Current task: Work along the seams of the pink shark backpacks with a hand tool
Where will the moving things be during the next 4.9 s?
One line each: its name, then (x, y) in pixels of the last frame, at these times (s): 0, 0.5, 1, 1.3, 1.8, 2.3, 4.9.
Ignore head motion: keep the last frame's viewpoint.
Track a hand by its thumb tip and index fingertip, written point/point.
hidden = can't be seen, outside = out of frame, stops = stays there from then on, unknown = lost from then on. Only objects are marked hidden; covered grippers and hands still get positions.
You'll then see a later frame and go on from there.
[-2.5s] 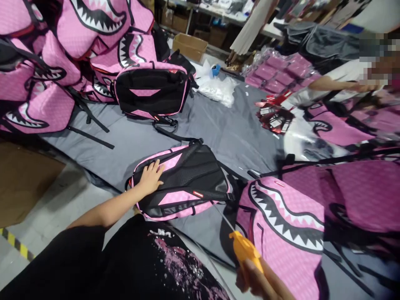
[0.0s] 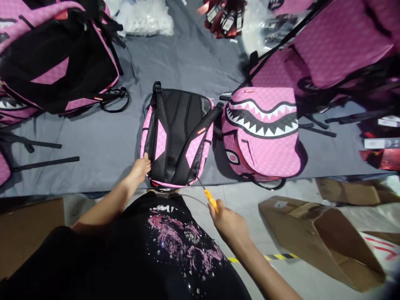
pink shark backpack: (178, 139) (177, 136) (176, 134) (175, 134) (175, 134) (173, 136) (169, 137)
orange air blow gun with hose: (211, 201) (197, 180) (203, 183) (205, 192) (182, 204) (187, 202) (199, 141)
left hand: (146, 152)/(150, 154) (148, 146)/(162, 150) (146, 145)/(165, 149) (145, 143)/(165, 148) (153, 144)/(166, 151) (187, 181)/(195, 164) (162, 116)/(156, 131)
right hand: (210, 203)/(216, 205) (196, 186)/(203, 181) (202, 188)/(206, 184) (203, 200)/(206, 195) (182, 209)/(185, 207) (186, 206)/(187, 206) (192, 145)/(194, 150)

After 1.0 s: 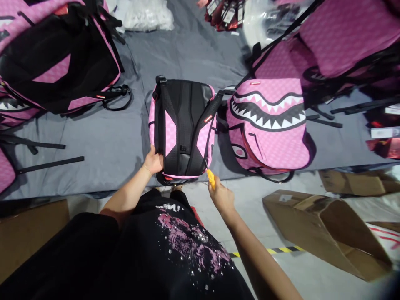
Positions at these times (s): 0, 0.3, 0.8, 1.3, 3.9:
orange air blow gun with hose: (211, 178) (214, 188) (192, 200) (196, 198) (207, 136)
left hand: (152, 142)/(172, 146) (151, 140)/(172, 144) (161, 140)/(174, 148) (197, 177)/(204, 159) (172, 110)/(165, 126)
right hand: (210, 184)/(214, 179) (212, 196)/(215, 190) (192, 206)/(194, 204) (196, 203)/(196, 202) (199, 140)/(201, 146)

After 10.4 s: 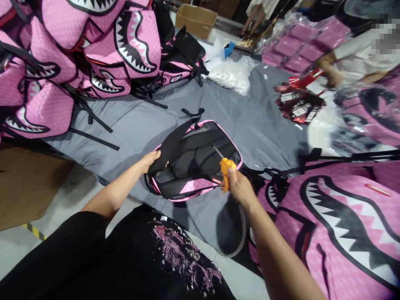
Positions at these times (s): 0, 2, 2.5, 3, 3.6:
pink shark backpack: (194, 161) (195, 165) (198, 166) (199, 167) hidden
orange air blow gun with hose: (227, 171) (253, 224) (266, 206) (192, 237) (190, 214)
left hand: (164, 152)/(166, 157) (183, 179)/(186, 182) (196, 199)/(203, 188) (161, 160)/(161, 162) unknown
right hand: (229, 165)/(223, 174) (259, 224)/(267, 250) (258, 212)/(255, 218) (189, 243)/(193, 246) (185, 219)/(191, 220)

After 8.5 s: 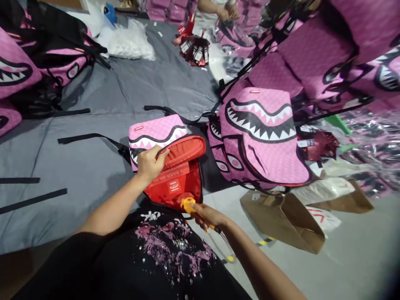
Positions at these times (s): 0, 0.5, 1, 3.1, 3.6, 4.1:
pink shark backpack: (166, 163) (171, 154) (181, 150) (166, 147) (168, 149) (171, 162)
orange air blow gun with hose: (188, 205) (191, 193) (176, 180) hidden (185, 156) (206, 168)
left hand: (168, 150)/(163, 157) (178, 149)/(171, 156) (186, 148)/(178, 151) (179, 198)/(179, 196) (178, 212)/(177, 209) (175, 200)/(172, 188)
right hand: (189, 201)/(194, 216) (197, 185)/(188, 191) (181, 174)/(173, 183) unknown

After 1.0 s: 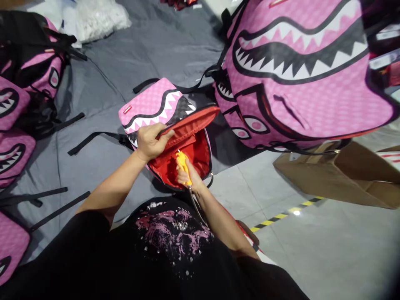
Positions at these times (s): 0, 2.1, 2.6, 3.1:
pink shark backpack: (169, 133) (164, 131) (165, 134) (168, 148)
orange air blow gun with hose: (182, 164) hidden (185, 136) (215, 143)
left hand: (173, 130)/(166, 135) (192, 181)/(191, 180) (191, 197)/(191, 193) (182, 187)/(177, 176)

